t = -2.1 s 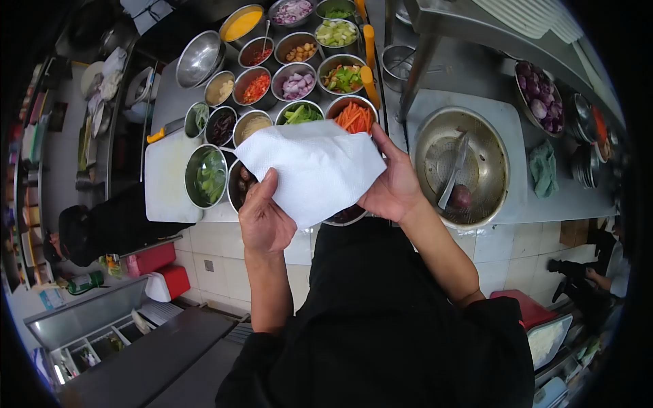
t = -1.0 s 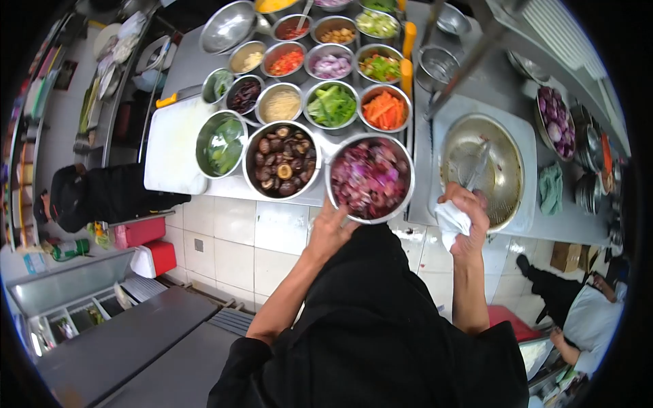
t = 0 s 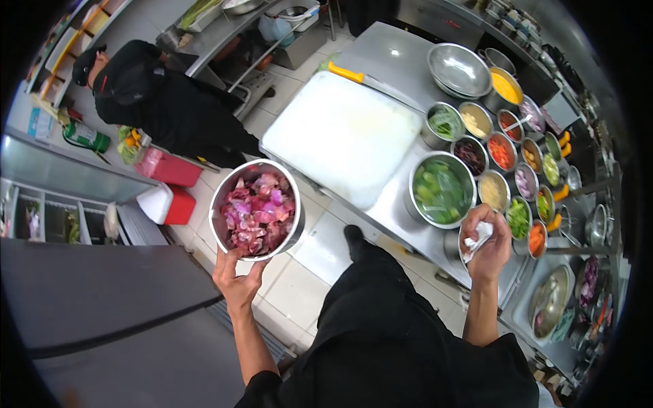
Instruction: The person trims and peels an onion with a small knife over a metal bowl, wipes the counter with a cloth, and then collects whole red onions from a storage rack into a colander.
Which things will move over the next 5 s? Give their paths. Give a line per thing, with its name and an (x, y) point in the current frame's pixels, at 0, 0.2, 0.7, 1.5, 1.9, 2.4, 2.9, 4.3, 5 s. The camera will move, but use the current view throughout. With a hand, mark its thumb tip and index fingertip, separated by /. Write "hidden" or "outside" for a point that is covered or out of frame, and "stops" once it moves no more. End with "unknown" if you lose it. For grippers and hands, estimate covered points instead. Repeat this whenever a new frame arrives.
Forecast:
white paper towel: (477, 238) (393, 158) (288, 73) hidden hidden hidden hidden hidden hidden
metal bowl for onion peels: (256, 210) (221, 171) (244, 116) (295, 133) (288, 133) (247, 76) (432, 189) (522, 279) (518, 275)
left hand: (263, 258)/(244, 252) (225, 207)/(210, 203) (242, 133)/(235, 124) (281, 113)/(289, 130) (272, 122)/(282, 138) (235, 83)/(224, 86) (358, 198)/(373, 176) (527, 316)/(536, 297) (542, 308)/(540, 299)
right hand: (502, 213)/(476, 226) (403, 153)/(385, 147) (282, 76)/(287, 70) (261, 91)/(265, 90) (282, 112)/(287, 114) (334, 251)/(342, 252) (303, 348)/(301, 353) (551, 331)/(558, 326) (536, 324)/(542, 316)

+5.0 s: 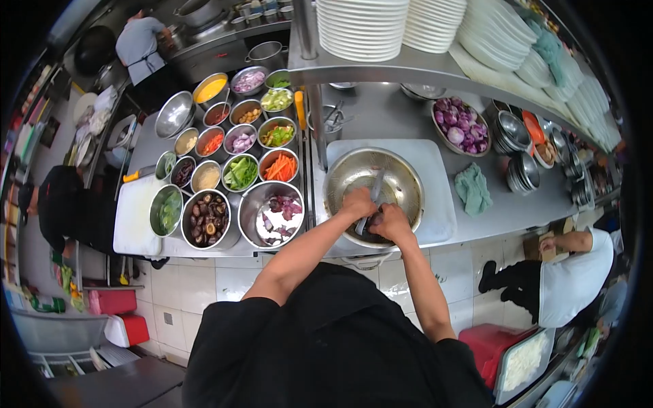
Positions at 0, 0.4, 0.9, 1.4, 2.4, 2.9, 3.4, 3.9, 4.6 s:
small steel knife: (371, 199) (321, 182) (240, 192) (238, 191) (260, 192) (266, 195) (245, 186) (262, 209) (251, 198)
red onion: (375, 220) (398, 216) (292, 206) (267, 204) (278, 198) (275, 192) (271, 190) (278, 174) (300, 182)
left hand: (370, 208)/(363, 202) (326, 200)/(328, 194) (237, 203)/(244, 216) (251, 214)/(232, 205) (273, 207)/(259, 202) (272, 204)/(261, 209) (250, 192)/(248, 201) (265, 214)/(256, 223) (261, 205)/(245, 214)
right hand: (372, 229)/(381, 214) (399, 200)/(392, 199) (290, 179)/(269, 191) (261, 178)/(245, 183) (267, 171)/(257, 188) (262, 169)/(259, 175) (254, 170)/(255, 177) (271, 157)/(267, 168) (298, 161)/(281, 172)

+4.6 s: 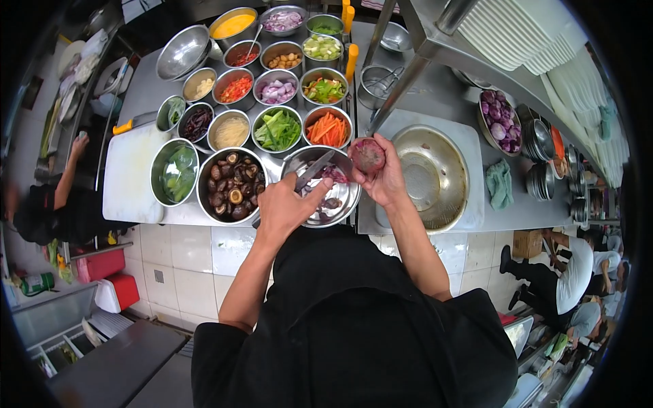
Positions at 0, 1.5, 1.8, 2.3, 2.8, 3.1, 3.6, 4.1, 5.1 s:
small steel knife: (312, 171) (342, 180) (335, 174) (331, 171) (320, 172) (307, 178) (332, 175) (331, 174) (337, 173)
red onion: (366, 156) (340, 181) (341, 179) (333, 166) (354, 151) (359, 160) (356, 164) (345, 163) (337, 160)
left hand: (328, 183)/(298, 189) (348, 195)/(333, 190) (343, 188)/(334, 190) (344, 184)/(329, 185) (330, 184)/(306, 193) (318, 176)/(295, 193) (348, 188)/(332, 188) (348, 186)/(330, 191) (344, 181)/(338, 187)
right hand: (380, 136)/(356, 145) (346, 157)/(323, 161) (351, 162)/(324, 163) (344, 143)/(338, 155) (375, 129)/(348, 149) (375, 139)/(351, 147) (366, 141)/(345, 146) (358, 139)/(337, 147) (345, 137)/(339, 143)

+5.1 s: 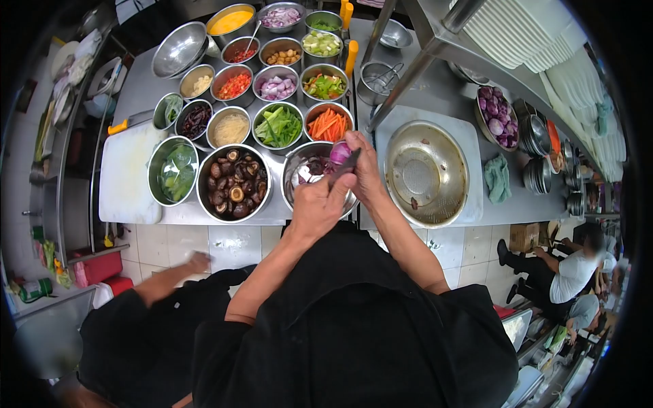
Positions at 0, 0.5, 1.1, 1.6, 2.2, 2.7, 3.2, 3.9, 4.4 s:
small steel knife: (343, 168) (321, 169) (315, 163) (337, 163) (343, 164) (340, 158) (317, 169) (308, 167) (319, 172)
red onion: (343, 155) (366, 140) (365, 153) (360, 160) (357, 168) (352, 165) (362, 157) (340, 170) (325, 180)
left hand: (351, 177)/(344, 182) (327, 178)/(312, 190) (325, 174)/(306, 182) (356, 180)/(339, 179) (362, 175)/(343, 184) (352, 167)/(343, 181) (327, 181)/(313, 195) (327, 187)/(317, 182) (330, 198)/(300, 183)
right hand: (351, 133)/(344, 139) (383, 123)/(362, 135) (372, 131)/(354, 141) (364, 137)/(348, 143) (358, 145)/(343, 151) (367, 139)/(349, 146) (387, 134)/(362, 146) (354, 146)/(333, 154) (327, 147)/(317, 167)

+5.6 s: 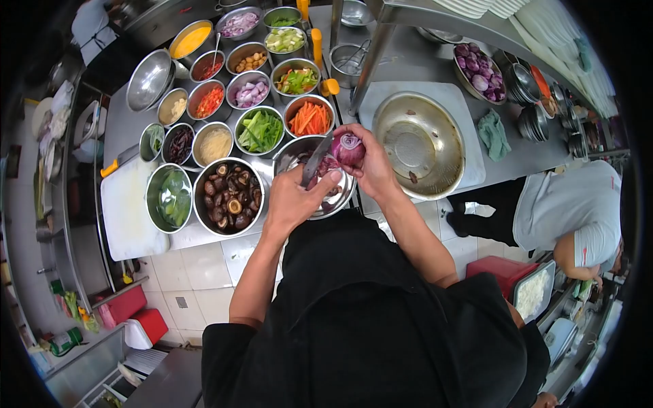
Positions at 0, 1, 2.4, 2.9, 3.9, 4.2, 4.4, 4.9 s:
small steel knife: (315, 161) (327, 161) (293, 163) (357, 145) (397, 136) (368, 144) (343, 156) (278, 137)
red onion: (348, 149) (337, 162) (458, 143) (512, 119) hidden hidden hidden hidden
left hand: (338, 176)/(321, 181) (333, 170)/(317, 195) (306, 180)/(285, 182) (372, 153)/(362, 161) (413, 143)/(397, 153) (383, 153)/(371, 161) (352, 160)/(350, 166) (282, 143)/(285, 139)
right hand: (356, 127)/(340, 133) (332, 144)/(322, 152) (472, 138)/(460, 138) (520, 113)/(518, 117) (494, 76)/(495, 68) (426, 180)/(417, 170) (420, 179)/(415, 178) (340, 185)/(329, 176)

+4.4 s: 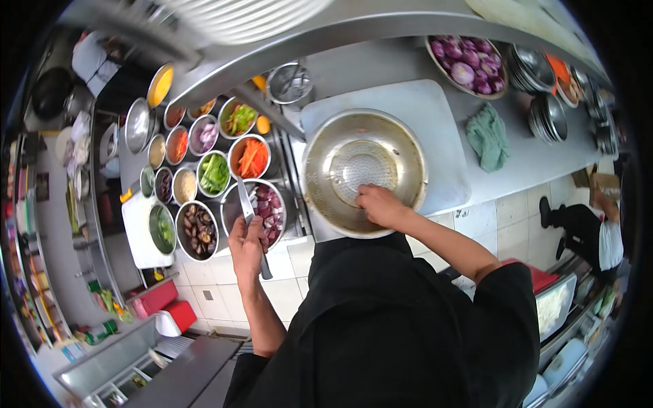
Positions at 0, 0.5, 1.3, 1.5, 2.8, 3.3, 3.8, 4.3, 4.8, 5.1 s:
small steel knife: (248, 212) (200, 200) hidden hidden hidden hidden hidden hidden hidden hidden
green cloth: (488, 138) (488, 138) (488, 138) (488, 138) (495, 144) (564, 160) (578, 139) (595, 146) (586, 135) (606, 147)
left hand: (256, 216)/(259, 219) (202, 206)/(207, 199) (280, 92)/(273, 87) (275, 90)/(271, 77) (494, 158)/(497, 138) (560, 176)/(564, 162) (577, 148)/(578, 133) (595, 155)/(595, 142) (588, 142)/(587, 129) (608, 167)/(603, 159)
right hand: (369, 209)/(363, 208) (269, 227)/(258, 220) (417, 261)/(421, 257) (416, 243)/(420, 237) (517, 269)/(517, 266) (560, 222)/(558, 221) (565, 225)/(563, 225) (589, 215)/(586, 214) (561, 228)/(556, 230) (584, 207)/(582, 207)

